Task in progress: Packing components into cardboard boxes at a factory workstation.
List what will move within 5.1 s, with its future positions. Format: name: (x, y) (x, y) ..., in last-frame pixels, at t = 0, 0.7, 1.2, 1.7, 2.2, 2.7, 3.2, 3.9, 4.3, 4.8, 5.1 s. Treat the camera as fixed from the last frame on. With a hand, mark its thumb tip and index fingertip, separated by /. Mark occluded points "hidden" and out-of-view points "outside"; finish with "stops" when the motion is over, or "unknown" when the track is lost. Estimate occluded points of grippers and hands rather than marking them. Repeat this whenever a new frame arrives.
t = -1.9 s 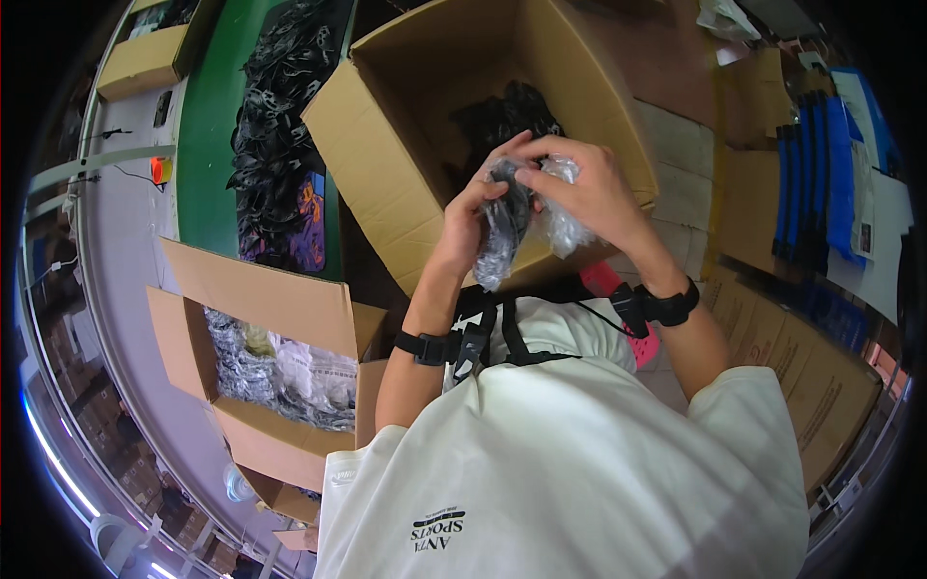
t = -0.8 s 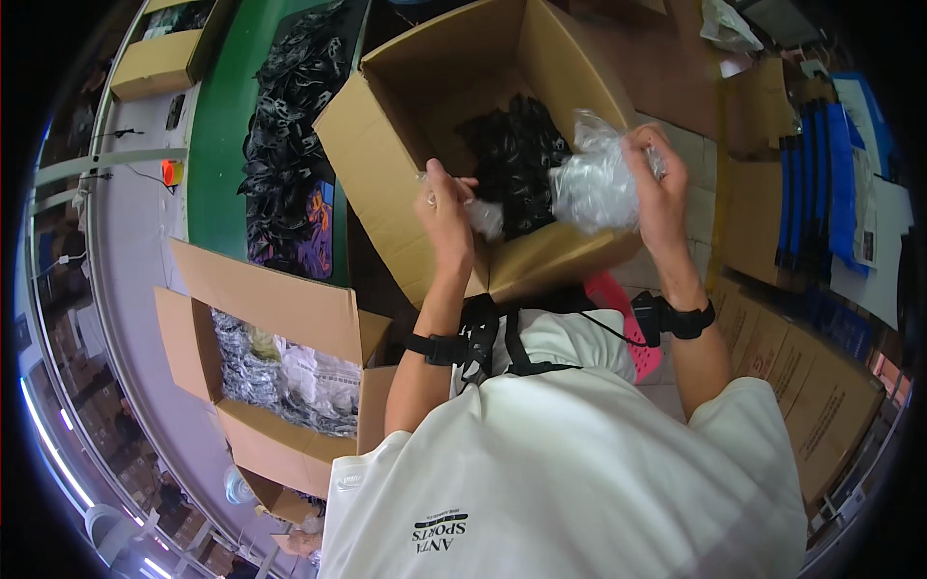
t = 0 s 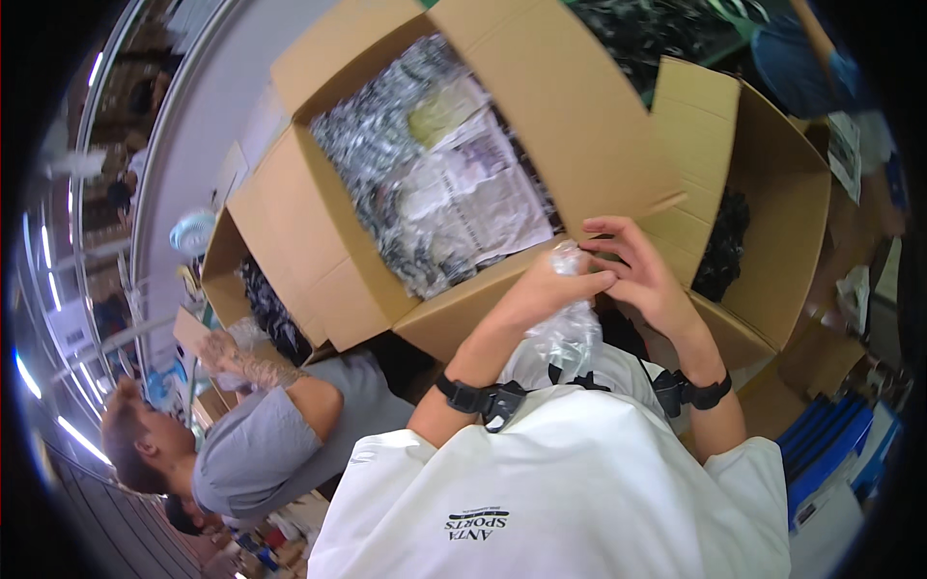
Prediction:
wad of crumpled clear plastic bags: (565, 316) (424, 355) (413, 254) (457, 211) (502, 265) (730, 265) (745, 244) (739, 257) (733, 256) (733, 258) (714, 252)
clear bag of black parts: hidden (434, 254) (465, 225) (501, 200) (549, 223) (771, 285) (786, 228) (765, 245) (760, 246) (758, 247) (759, 289)
left hand: (609, 279)/(588, 288) (450, 355)/(434, 360) (429, 252)/(413, 226) (484, 206)/(485, 198) (494, 227)/(513, 218) (750, 268)/(755, 253) (763, 233)/(761, 223) (759, 249)/(753, 245) (751, 252)/(747, 246) (755, 255)/(747, 257) (737, 242)/(728, 242)
right hand: (606, 279)/(595, 228) (453, 269)/(455, 253) (478, 246)/(482, 245) (534, 196)/(526, 195) (579, 214)/(570, 196) (797, 281)/(792, 271) (834, 292)/(836, 284) (736, 285)/(748, 275) (747, 313)/(756, 274) (752, 282)/(741, 281) (766, 288)/(760, 295)

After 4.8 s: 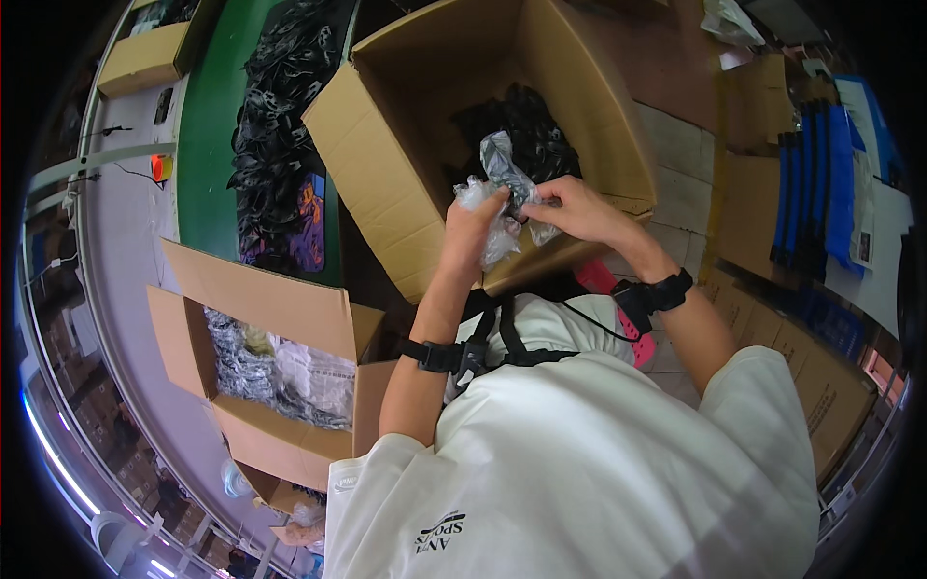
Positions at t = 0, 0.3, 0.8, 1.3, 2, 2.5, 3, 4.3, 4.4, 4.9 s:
wad of crumpled clear plastic bags: (485, 220) (472, 228) (477, 231) (472, 204) (471, 259) (443, 252) (498, 237) (442, 305) (418, 346) (360, 409)
clear bag of black parts: (505, 174) (555, 197) (534, 203) (529, 189) (501, 235) hidden hidden hidden hidden hidden
left hand: (504, 189)/(505, 195) (481, 195)/(482, 196) (497, 204)/(498, 190) (497, 190)/(491, 195) (470, 238)/(471, 209) (429, 228)/(434, 203) (475, 194)/(487, 180) (389, 262)/(412, 271) (370, 298)/(392, 284) (287, 423)/(289, 401)
right hand: (526, 215)/(526, 215) (559, 190)/(567, 196) (571, 187)/(566, 199) (590, 153)/(575, 160) (491, 220)/(478, 210) (521, 208)/(496, 200) (600, 209)/(588, 205) (490, 215)/(467, 203) (387, 344)/(352, 321) (303, 428)/(279, 419)

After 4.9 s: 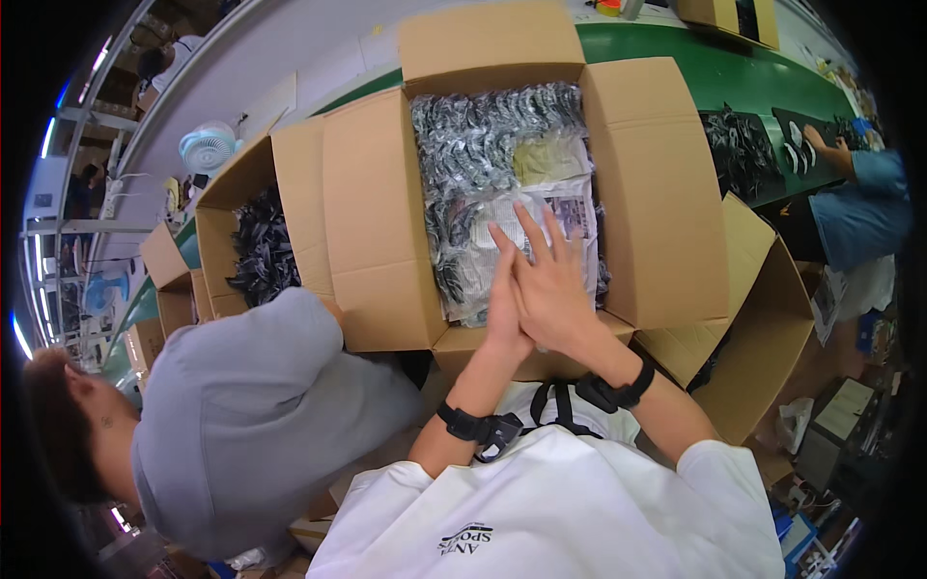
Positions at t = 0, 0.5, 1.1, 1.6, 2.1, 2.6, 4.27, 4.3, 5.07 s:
wad of crumpled clear plastic bags: (590, 350) (456, 306) (499, 267) (722, 401) (727, 404) (723, 398) (735, 402) (736, 407) (721, 397)
clear bag of black parts: (500, 162) (488, 146) (613, 218) (781, 398) (781, 400) (777, 394) (786, 396) stops
left hand: (500, 245)/(532, 241) (455, 259)/(446, 285) (515, 231)/(519, 235) (757, 381)/(753, 379) (753, 370)/(754, 390) (750, 370)/(749, 394) (760, 402)/(762, 384) (760, 407)/(763, 391) (732, 384)/(736, 379)
right hand: (508, 274)/(501, 230) (480, 149)/(497, 122) (636, 190)/(621, 171) (791, 400)/(798, 387) (795, 397)/(786, 400) (794, 385)/(786, 396) (809, 382)/(795, 393) (808, 381)/(794, 393) (809, 389)/(798, 399)

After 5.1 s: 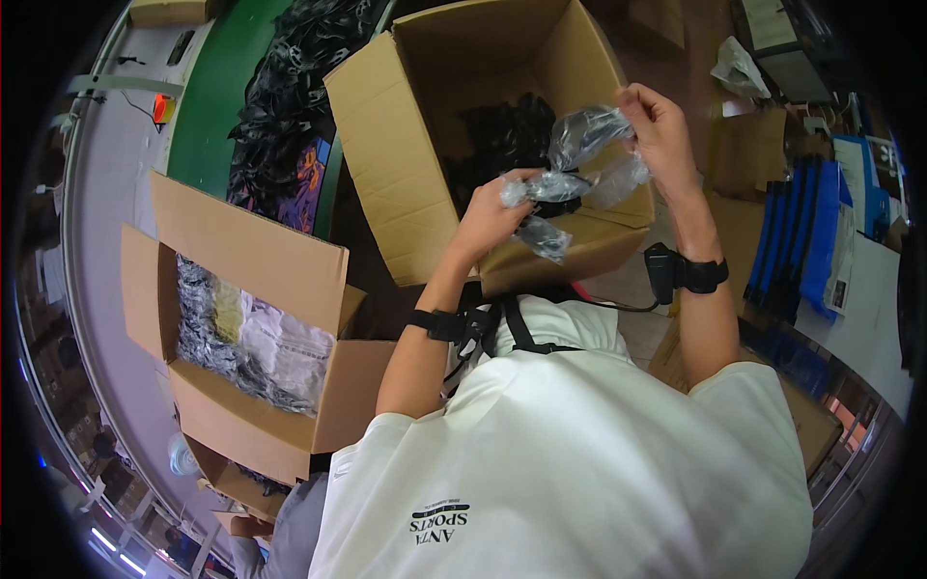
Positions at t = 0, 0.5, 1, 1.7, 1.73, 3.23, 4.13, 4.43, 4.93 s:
wad of crumpled clear plastic bags: (533, 224) (485, 214) (481, 213) (477, 225) (477, 226) (417, 287) (297, 406) (355, 417) (302, 405)
clear bag of black parts: (589, 149) (592, 141) (552, 173) (601, 136) (601, 139) (544, 245) hidden hidden hidden
clear bag of black parts: hidden hidden hidden hidden hidden hidden (118, 397) (118, 397) (123, 358)
left hand: (526, 201)/(531, 186) (487, 195)/(491, 193) (496, 177)/(499, 182) (467, 170)/(492, 179) (467, 170)/(492, 182) (394, 229)/(407, 262) (292, 395)/(283, 388) (254, 501)/(250, 498) (306, 428)/(308, 424)
right hand: (615, 90)/(621, 117) (617, 109)/(612, 122) (557, 147)/(545, 133) (618, 103)/(621, 109) (624, 101)/(628, 110) (533, 191)/(573, 188) (213, 303)/(214, 288) (189, 291)/(179, 277) (215, 273)/(201, 254)

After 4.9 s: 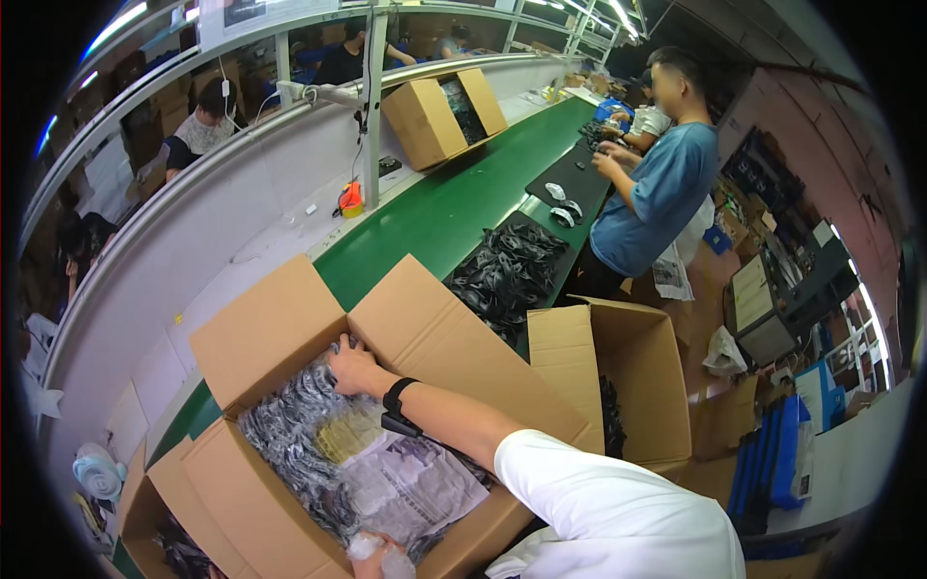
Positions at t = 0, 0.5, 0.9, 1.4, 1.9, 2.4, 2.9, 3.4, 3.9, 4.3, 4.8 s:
wad of crumpled clear plastic bags: (380, 556) (391, 555) (376, 531) (534, 449) (645, 412) (625, 405) (625, 408) (625, 416) (620, 423) (612, 436) (629, 437)
clear bag of black parts: (333, 365) (350, 358) (338, 431) (597, 429) (703, 397) (715, 381) (694, 376) (686, 382) (674, 387) (678, 408) (703, 424)
left hand: outside/(374, 577) (378, 543)/(371, 536) (377, 511)/(366, 506) (566, 432)/(549, 412) (659, 392)/(647, 385) (633, 384)/(623, 381) (633, 391)/(624, 389) (634, 400)/(625, 398) (630, 409)/(621, 407) (623, 420)/(612, 414) (633, 412)/(635, 414)
right hand: (343, 385)/(336, 357) (344, 377)/(336, 354) (372, 382)/(368, 360) (579, 435)/(579, 411) (693, 386)/(691, 371) (679, 380)/(676, 377) (696, 375)/(694, 367) (697, 376)/(691, 369) (683, 391)/(678, 385) (691, 394)/(687, 387) (689, 406)/(685, 397)

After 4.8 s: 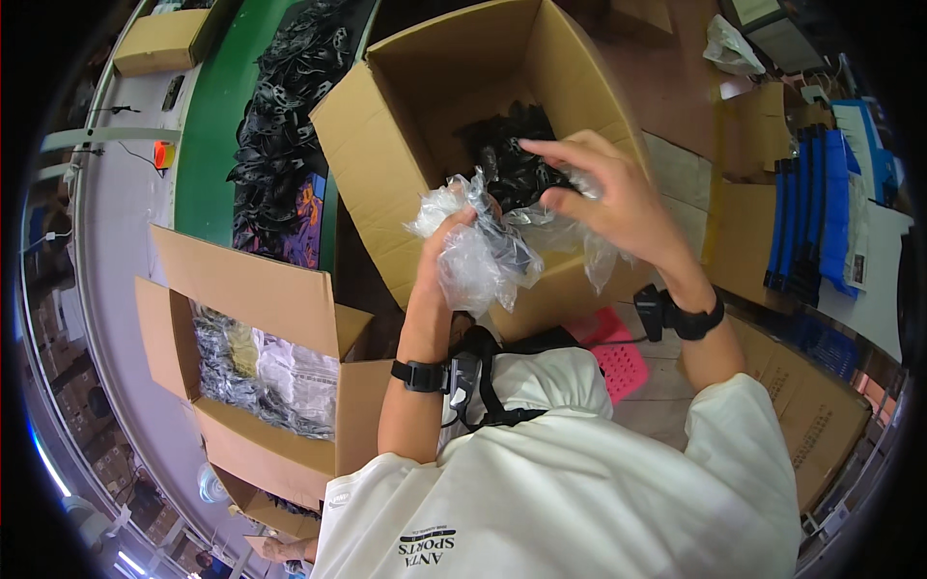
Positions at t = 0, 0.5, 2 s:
wad of crumpled clear plastic bags: (466, 246) (494, 228) (449, 405)
clear bag of black parts: (587, 224) (609, 218) hidden
left hand: (458, 203)/(477, 198) (499, 191)/(486, 183) (422, 352)/(455, 349)
right hand: (553, 180)/(544, 157) (559, 173)/(551, 170) (426, 392)/(434, 376)

